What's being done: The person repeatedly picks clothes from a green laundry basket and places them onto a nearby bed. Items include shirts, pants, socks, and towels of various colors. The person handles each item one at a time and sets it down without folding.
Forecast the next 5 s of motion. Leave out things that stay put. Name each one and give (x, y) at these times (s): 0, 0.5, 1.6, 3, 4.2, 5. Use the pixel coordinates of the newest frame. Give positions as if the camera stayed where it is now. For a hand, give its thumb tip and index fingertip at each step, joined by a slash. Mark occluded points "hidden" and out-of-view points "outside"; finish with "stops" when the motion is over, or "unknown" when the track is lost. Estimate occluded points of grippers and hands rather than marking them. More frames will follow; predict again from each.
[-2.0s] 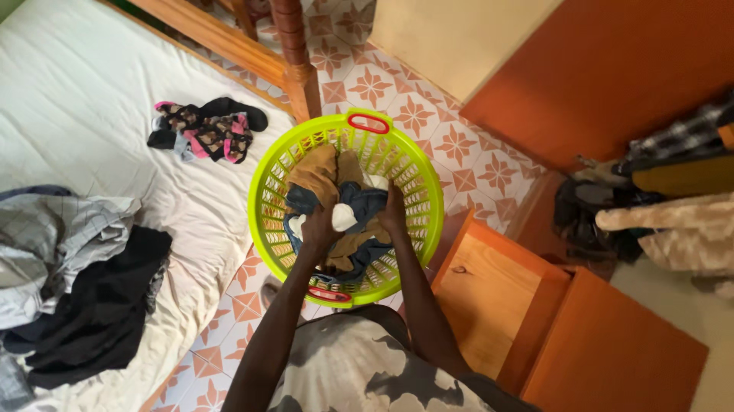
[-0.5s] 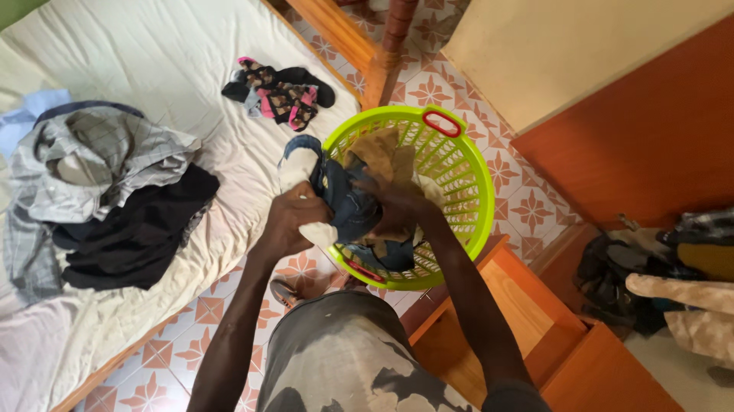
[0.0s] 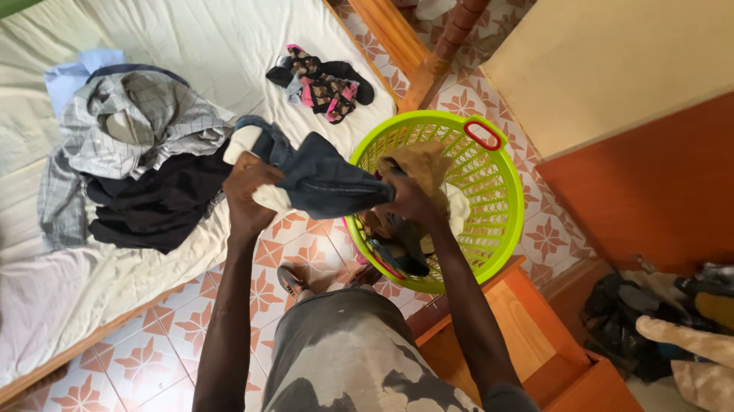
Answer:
blue jeans with white lining: (312, 177) (319, 166) (170, 241) outside outside outside
left hand: (286, 190)/(278, 181) (278, 206)/(256, 195) (158, 293)/(117, 298) outside outside outside/(0, 216)
right hand: (378, 211)/(378, 183) (350, 151)/(355, 133) (131, 251)/(100, 231) outside outside (40, 236)/(55, 222)

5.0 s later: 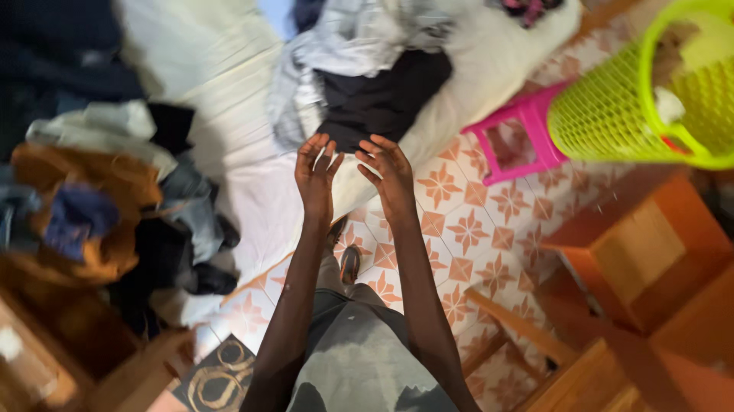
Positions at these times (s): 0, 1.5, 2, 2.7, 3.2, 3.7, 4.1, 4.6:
tan brown trousers: (671, 51) (671, 51) (671, 51) (671, 51) (671, 51) (656, 129) (677, 131) (697, 122)
left hand: (326, 152)/(318, 136) (684, 254)/(687, 239) (709, 220)/(709, 208) outside outside (683, 117)/(707, 96) (720, 121)/(730, 88) outside
right hand: (378, 148)/(373, 138) (707, 275)/(704, 267) (725, 244)/(723, 240) outside outside outside outside/(730, 133) (715, 147)/(733, 121)

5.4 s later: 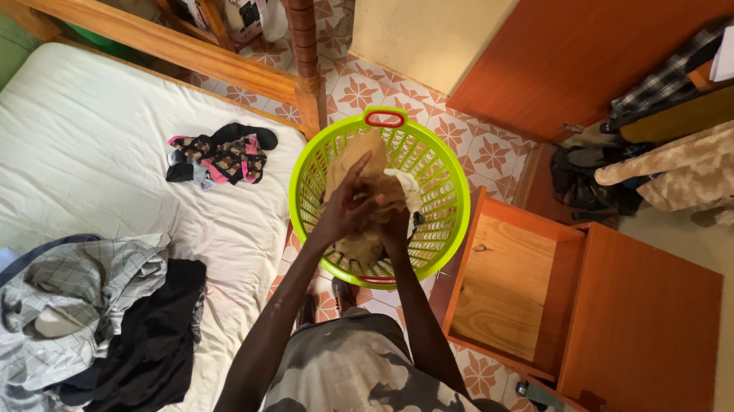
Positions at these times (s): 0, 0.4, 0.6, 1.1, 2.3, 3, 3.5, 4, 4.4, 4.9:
tan brown trousers: (361, 189) (402, 183) (389, 186) (331, 186) outside outside outside outside outside outside
left hand: (379, 201)/(366, 155) (362, 244)/(331, 180) (356, 221)/(326, 177) (289, 227)/(276, 205) outside outside outside outside outside outside
right hand: (369, 209)/(377, 197) (437, 188)/(429, 182) (404, 203)/(412, 189) (382, 198)/(381, 175) outside outside outside outside outside outside

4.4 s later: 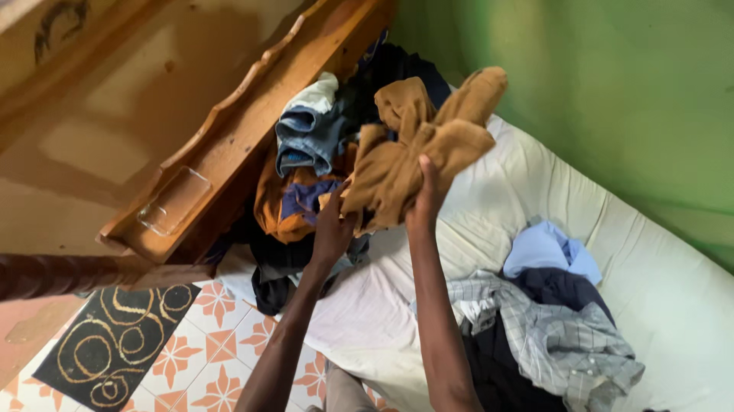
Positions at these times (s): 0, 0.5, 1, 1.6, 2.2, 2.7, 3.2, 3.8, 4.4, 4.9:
tan brown trousers: (415, 149) (369, 118) (318, 299) stops
left hand: (353, 213)/(346, 182) (307, 189)/(303, 155) (280, 204)/(283, 186) (282, 239)/(282, 204) (299, 373)/(313, 339) outside outside outside outside outside
right hand: (426, 162)/(445, 148) (340, 156)/(351, 150) (332, 188)/(344, 178) (321, 227)/(340, 219) outside/(341, 406) outside outside outside outside outside

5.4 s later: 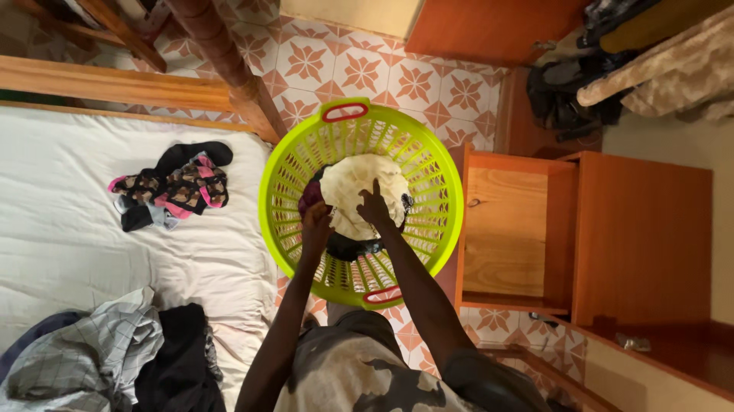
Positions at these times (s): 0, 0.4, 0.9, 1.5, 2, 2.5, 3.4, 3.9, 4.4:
cream white garment: (361, 195) (360, 194) (364, 204) (356, 216) (259, 221) (130, 306) outside stops
left hand: (328, 217)/(323, 203) (325, 217)/(318, 203) (328, 215)/(321, 208) (325, 225)/(333, 204) (216, 292)/(182, 262) (120, 381)/(107, 359) outside/(15, 409) (56, 335)/(49, 311) (235, 234)/(234, 210)
right hand: (354, 204)/(355, 188) (352, 195)/(359, 185) (392, 201)/(395, 208) (330, 271)/(314, 271) (272, 242)/(275, 220) (90, 339)/(92, 318) (50, 393)/(52, 387) (104, 310)/(98, 302) (286, 219)/(282, 209)

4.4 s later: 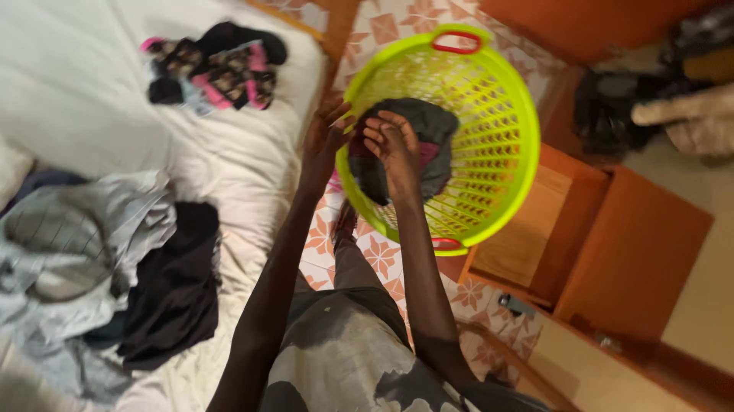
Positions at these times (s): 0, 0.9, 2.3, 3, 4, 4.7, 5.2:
dark charcoal garment: (419, 143) (419, 143) (392, 151) (429, 91) (125, 279) (71, 327) (34, 337)
maroon cloth: (424, 152) (380, 139) (450, 116) (395, 184) (381, 192) stops
left hand: (339, 124)/(338, 100) (366, 131)/(364, 119) (355, 128)/(356, 121) (393, 64)/(414, 42) (47, 330)/(48, 303) (83, 333)/(52, 346) (157, 216)/(118, 207)
right hand: (386, 124)/(382, 115) (389, 150)/(405, 135) (513, 115)/(502, 107) (412, 143)/(403, 126) (228, 203)/(220, 171) (168, 258)/(157, 237) (214, 210)/(205, 184)

